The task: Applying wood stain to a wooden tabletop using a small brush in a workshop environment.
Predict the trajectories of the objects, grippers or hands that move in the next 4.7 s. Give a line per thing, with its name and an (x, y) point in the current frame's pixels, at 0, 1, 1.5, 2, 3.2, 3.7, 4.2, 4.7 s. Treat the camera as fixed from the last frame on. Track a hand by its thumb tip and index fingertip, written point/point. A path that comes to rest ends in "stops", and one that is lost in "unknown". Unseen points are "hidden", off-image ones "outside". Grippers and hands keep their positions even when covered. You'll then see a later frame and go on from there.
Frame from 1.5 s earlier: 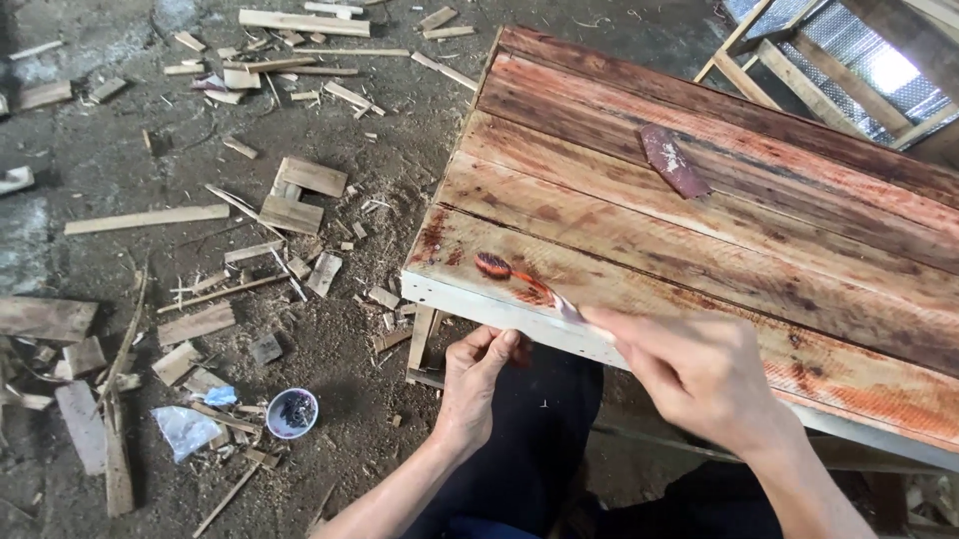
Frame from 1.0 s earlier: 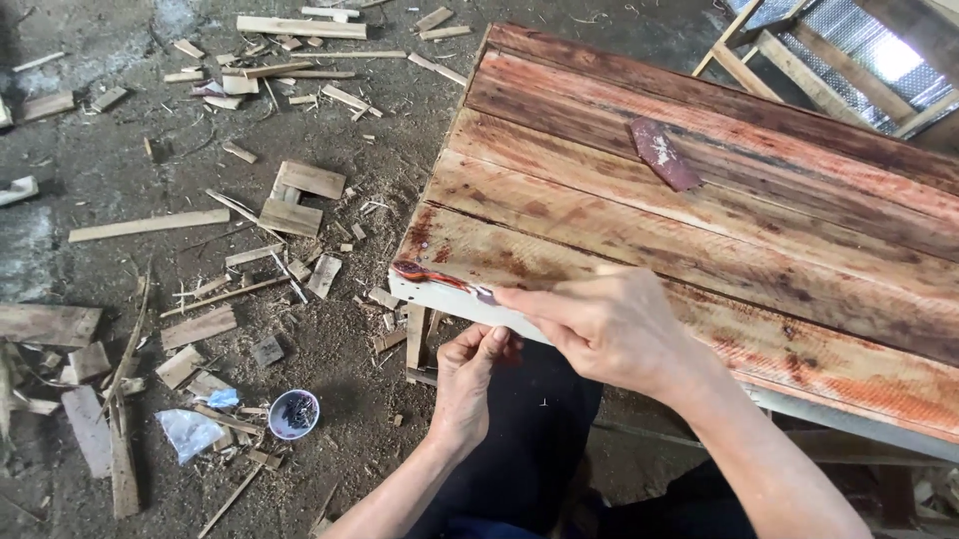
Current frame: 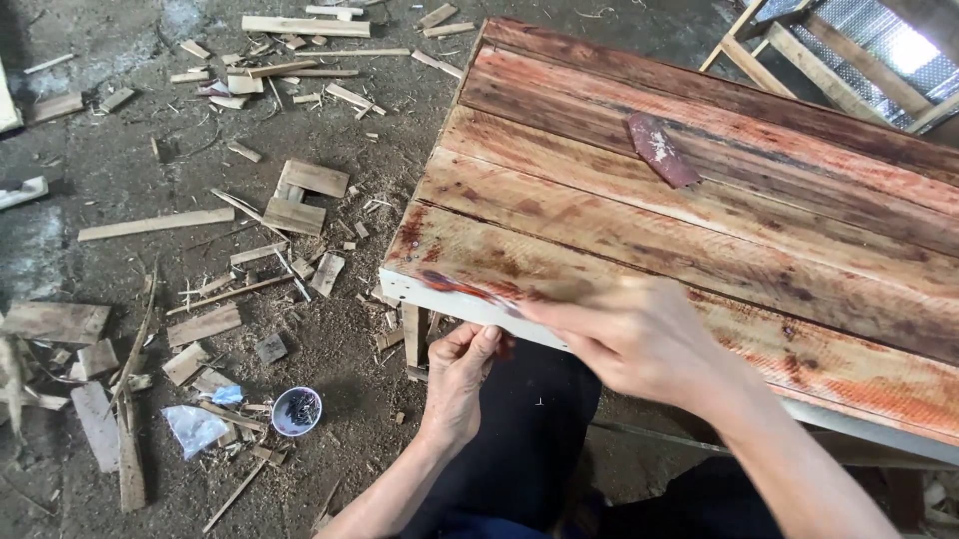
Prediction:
red-stained toothbrush: (493, 299) (524, 276) (660, 293) (575, 263) (606, 263) (629, 272) (826, 343) (803, 366)
right hand: (572, 327)/(531, 318) (585, 296)/(552, 281) (726, 336)/(695, 316) (636, 300)/(600, 279) (670, 296)/(634, 280) (696, 313)/(662, 292) (919, 396)/(873, 358) (886, 410)/(851, 382)

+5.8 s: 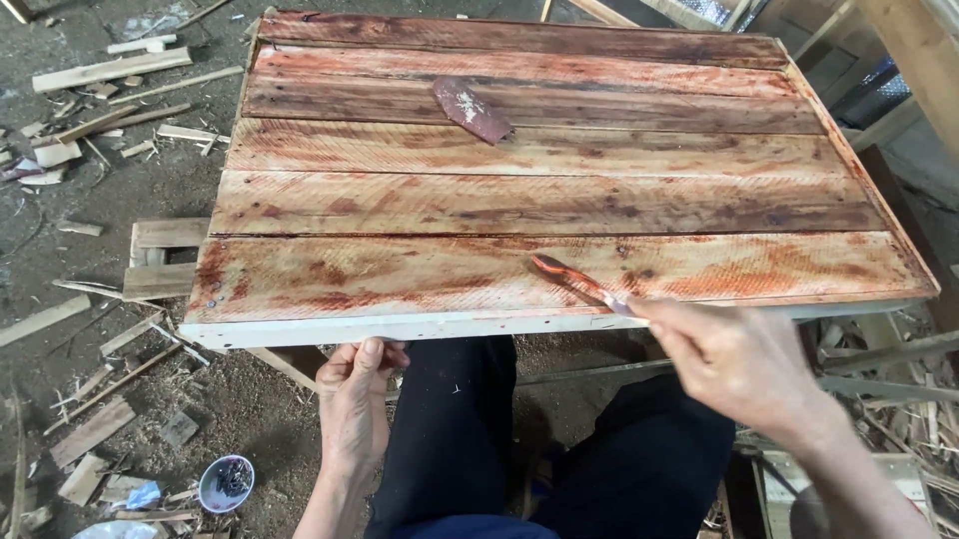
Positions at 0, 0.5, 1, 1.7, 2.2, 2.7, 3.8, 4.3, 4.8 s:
red-stained toothbrush: (602, 296) (602, 302) (530, 321) (697, 318) (682, 322) (593, 307) (252, 301) (276, 304) (269, 312)
left hand: (375, 343)/(386, 350) (373, 342)/(385, 349) (377, 342)/(389, 350) (381, 345)/(394, 349) (382, 344)/(395, 349) (381, 343)/(395, 349) (388, 338)/(400, 354) (390, 339)/(408, 352) (395, 333)/(407, 348)
right hand: (675, 321)/(644, 307) (665, 337)/(642, 314) (598, 340)/(571, 332) (742, 342)/(719, 325) (734, 345)/(709, 332) (658, 325)/(628, 312) (324, 291)/(313, 303) (344, 293)/(331, 304) (335, 316)/(323, 321)

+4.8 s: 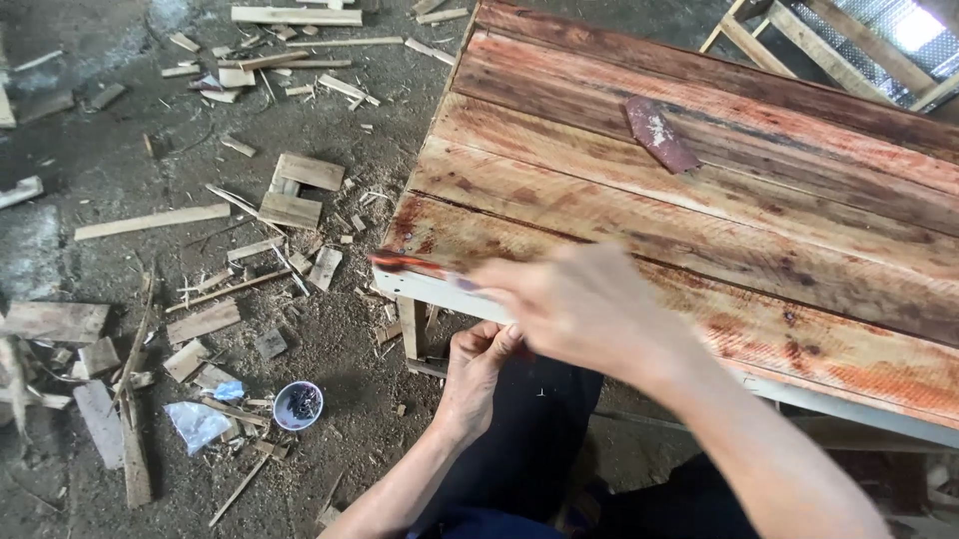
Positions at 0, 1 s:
red-stained toothbrush: (447, 275) (886, 440)
right hand: (506, 298)/(485, 298) (948, 503)/(912, 468)

